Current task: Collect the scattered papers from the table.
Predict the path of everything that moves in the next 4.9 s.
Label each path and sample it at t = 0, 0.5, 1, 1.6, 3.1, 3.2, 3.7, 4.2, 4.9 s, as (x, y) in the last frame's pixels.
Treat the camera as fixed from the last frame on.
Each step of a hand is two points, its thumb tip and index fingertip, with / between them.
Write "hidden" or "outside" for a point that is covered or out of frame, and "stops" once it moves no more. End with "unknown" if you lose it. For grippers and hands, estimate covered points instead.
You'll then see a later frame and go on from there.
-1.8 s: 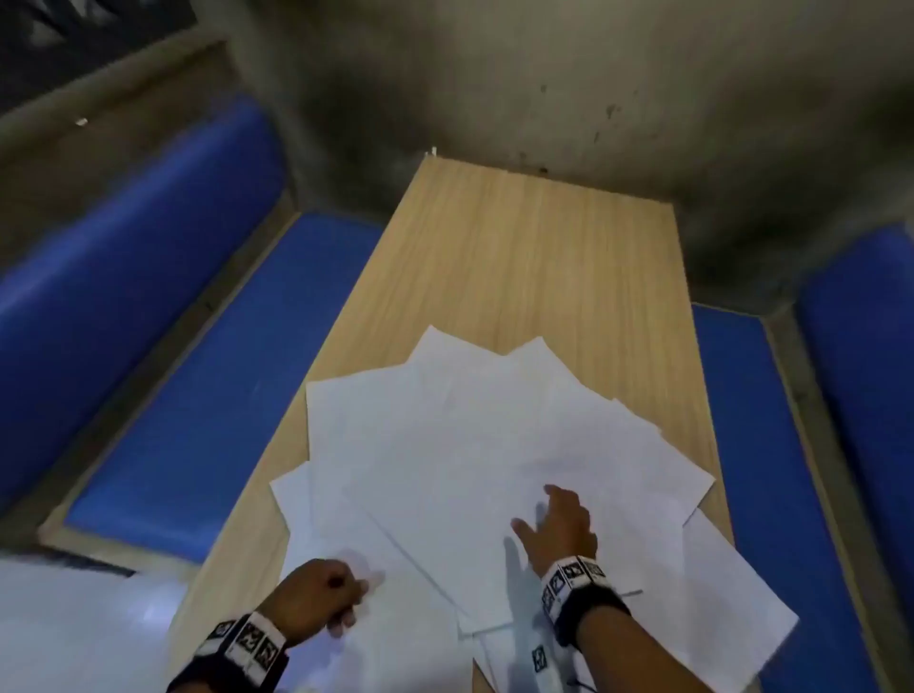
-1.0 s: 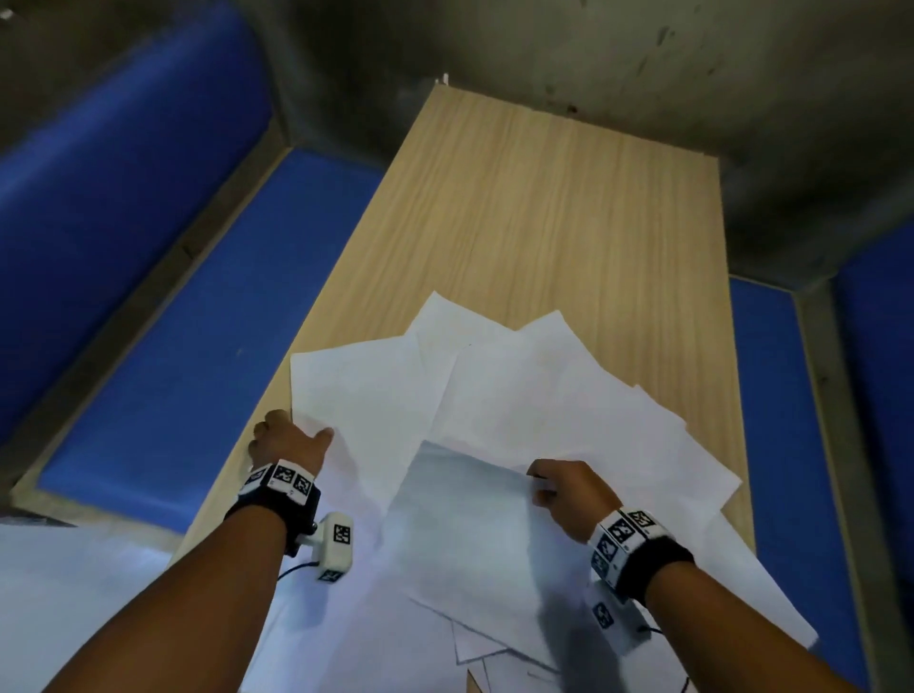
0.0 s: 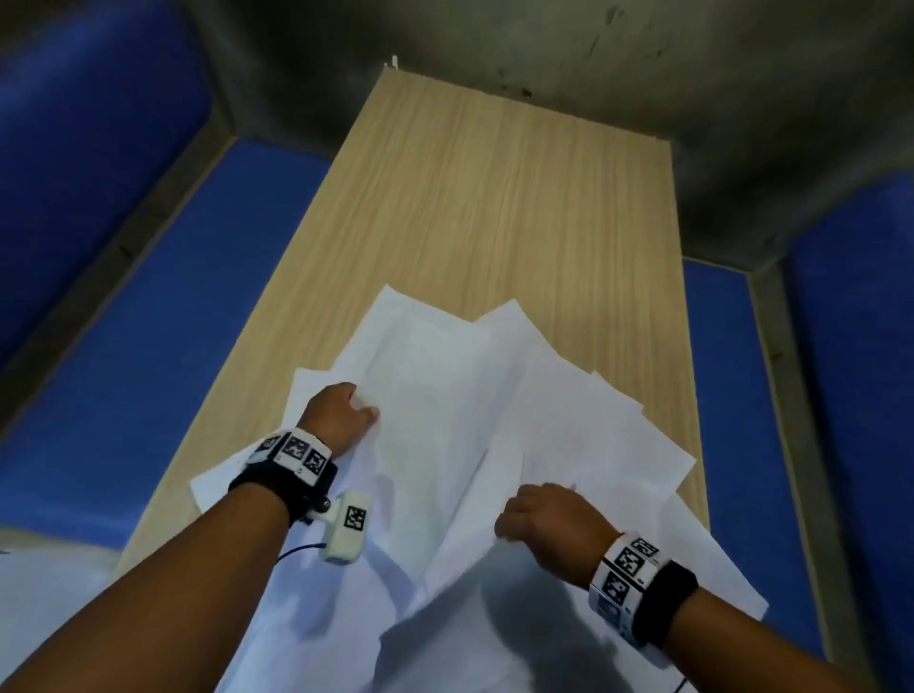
white paper sheets: (450, 479) (494, 487) (502, 434) (556, 517) (607, 507) (598, 491) (506, 483) (491, 517) (484, 506)
left hand: (377, 404)/(361, 401) (400, 432)/(392, 409) (405, 350)/(407, 337) (509, 416)/(504, 409) (511, 420)/(509, 402) (514, 443)/(510, 421) (459, 519)/(451, 482) (446, 524)/(434, 474) (405, 521)/(410, 530)
right hand: (540, 543)/(508, 544) (611, 499)/(615, 505) (640, 552)/(652, 525) (634, 596)/(642, 578) (702, 567)/(716, 590) (672, 526)/(675, 556) (541, 530)/(554, 509) (518, 537)/(548, 493) (504, 560)/(521, 530)

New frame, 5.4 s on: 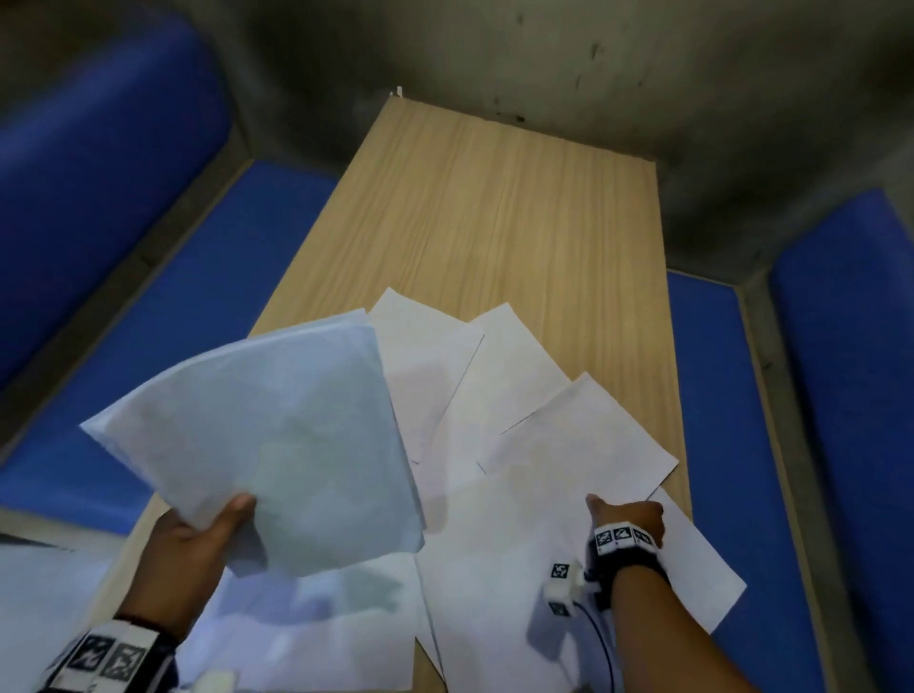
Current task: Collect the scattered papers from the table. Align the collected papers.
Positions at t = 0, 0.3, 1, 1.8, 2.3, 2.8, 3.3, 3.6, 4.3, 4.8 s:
white paper sheets: (278, 443) (262, 468) (273, 464) (300, 474) (319, 475) (350, 467) (481, 497) (441, 481) (416, 489) (311, 432)
left hand: (245, 495)/(245, 490) (232, 522)/(231, 533) (245, 510)/(240, 539) (270, 522)/(264, 526) (289, 519)/(284, 518) (311, 501)/(309, 502) (413, 526)/(415, 510) (390, 496)/(383, 479) (365, 505)/(360, 475) (255, 462)/(240, 442)
right hand: (582, 495)/(631, 515) (652, 463)/(670, 469) (538, 576)/(568, 553) (614, 579)/(628, 581) (665, 613)/(673, 630) (744, 549)/(740, 546) (549, 487)/(554, 468) (497, 490)/(507, 465) (454, 507)/(465, 485) (381, 508)/(393, 468)

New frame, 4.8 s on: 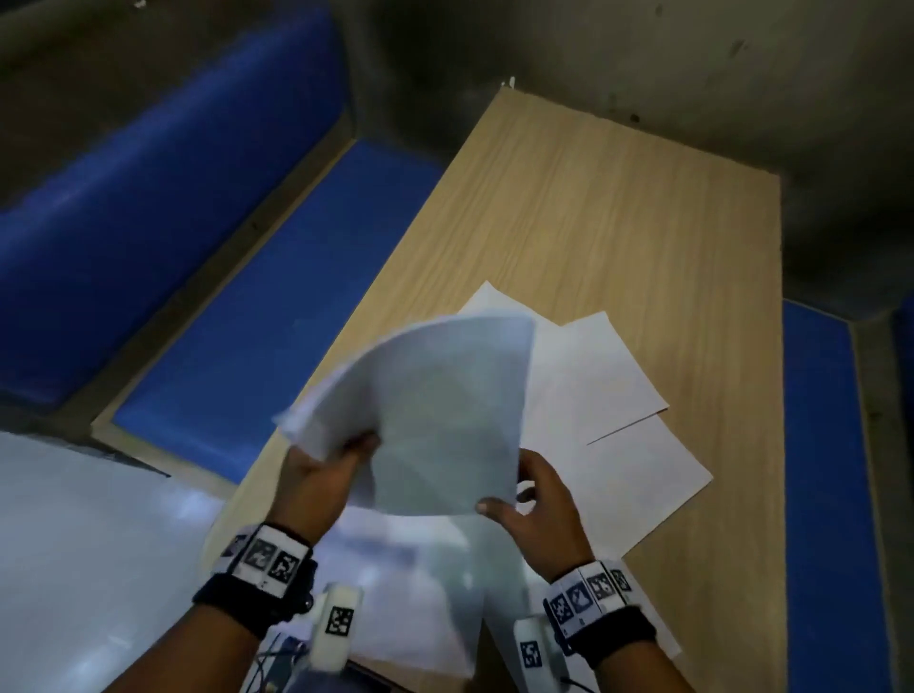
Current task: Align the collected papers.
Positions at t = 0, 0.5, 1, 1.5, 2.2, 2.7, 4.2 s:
white paper sheets: (428, 417) (248, 405) (287, 403) (325, 410) (340, 433) (351, 452) (581, 509)
left hand: (377, 437)/(368, 417) (246, 448)/(241, 442) (280, 441)/(271, 439) (313, 444)/(300, 434) (325, 466)/(310, 454) (329, 483)/(315, 469) (483, 511)/(487, 498)
right hand: (482, 500)/(498, 464) (444, 508)/(430, 483) (550, 498)/(559, 479) (579, 516)/(586, 508) (624, 524)/(630, 520) (611, 587)/(632, 568) (680, 571)/(667, 521)

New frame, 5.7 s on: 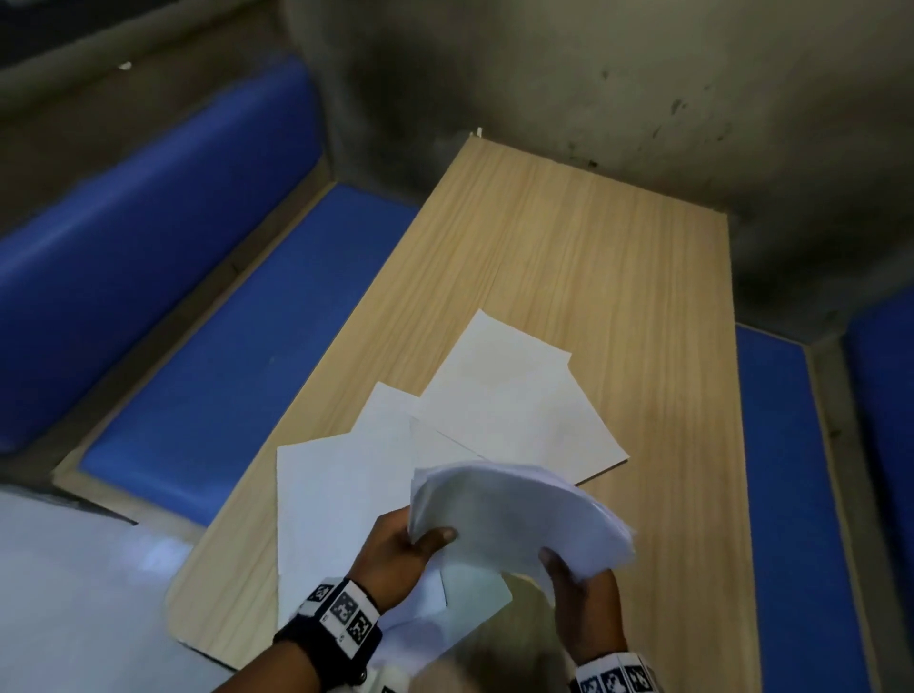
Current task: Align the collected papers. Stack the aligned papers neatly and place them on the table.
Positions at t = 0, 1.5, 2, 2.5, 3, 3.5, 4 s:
white paper sheets: (514, 519) (278, 480) (291, 481) (293, 489) (303, 507) (333, 559) (408, 536)
left hand: (454, 527)/(454, 521) (247, 507)/(237, 513) (259, 510)/(252, 517) (261, 517)/(253, 524) (266, 535)/(257, 544) (293, 577)/(280, 580) (374, 545)/(370, 546)
right hand: (548, 535)/(558, 526) (507, 431)/(523, 435) unknown

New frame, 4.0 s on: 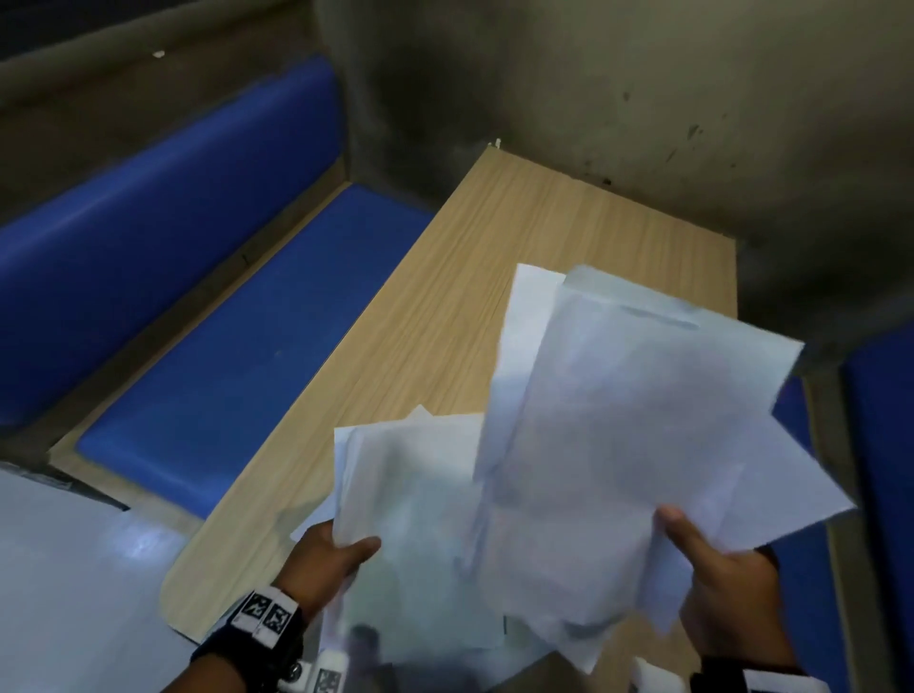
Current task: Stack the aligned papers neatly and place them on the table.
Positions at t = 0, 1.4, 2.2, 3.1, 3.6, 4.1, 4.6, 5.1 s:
white paper sheets: (411, 536) (488, 529) (386, 481) (284, 474) (306, 451) (420, 484) (504, 593) (551, 552)
left hand: (378, 542)/(373, 543) (452, 521)/(434, 500) (354, 491)/(331, 495) (257, 500)/(242, 494) (281, 477)/(267, 469) (373, 497)/(372, 490) (451, 529)/(474, 559) (511, 548)/(501, 508)
right hand: (663, 495)/(693, 468) (529, 546)/(540, 525) (462, 538)/(484, 514) (512, 563)/(500, 539) (511, 587)/(501, 579) (535, 603)/(530, 568) (547, 626)/(561, 602) (581, 587)/(611, 549)

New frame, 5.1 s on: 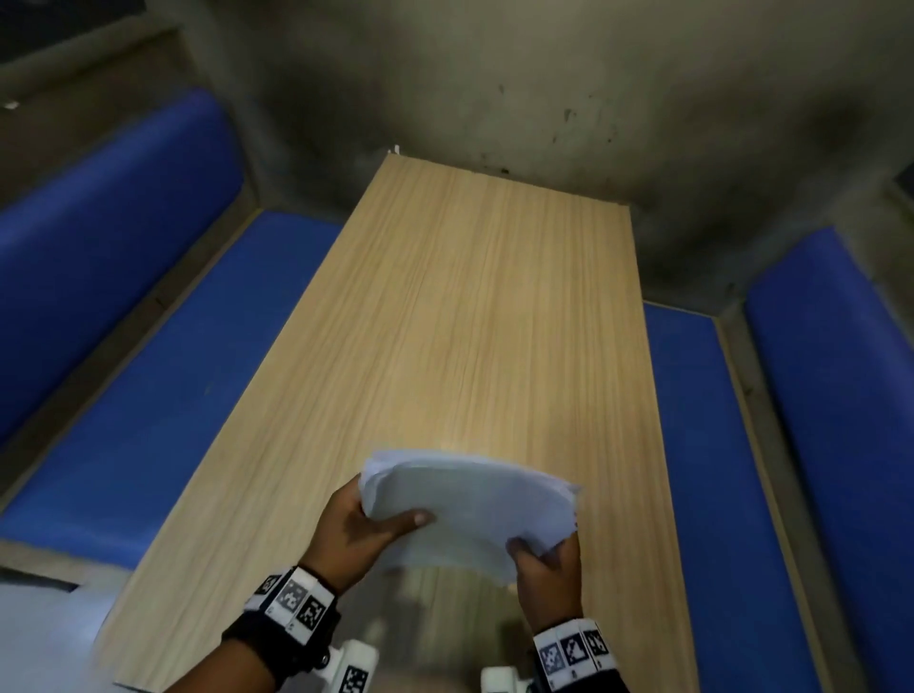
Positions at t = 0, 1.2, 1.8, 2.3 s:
white paper sheets: (468, 512) (461, 519) (443, 543) (438, 550)
left hand: (426, 515)/(414, 481) (415, 523)/(423, 497) (405, 537)/(393, 512) (376, 571)/(390, 545)

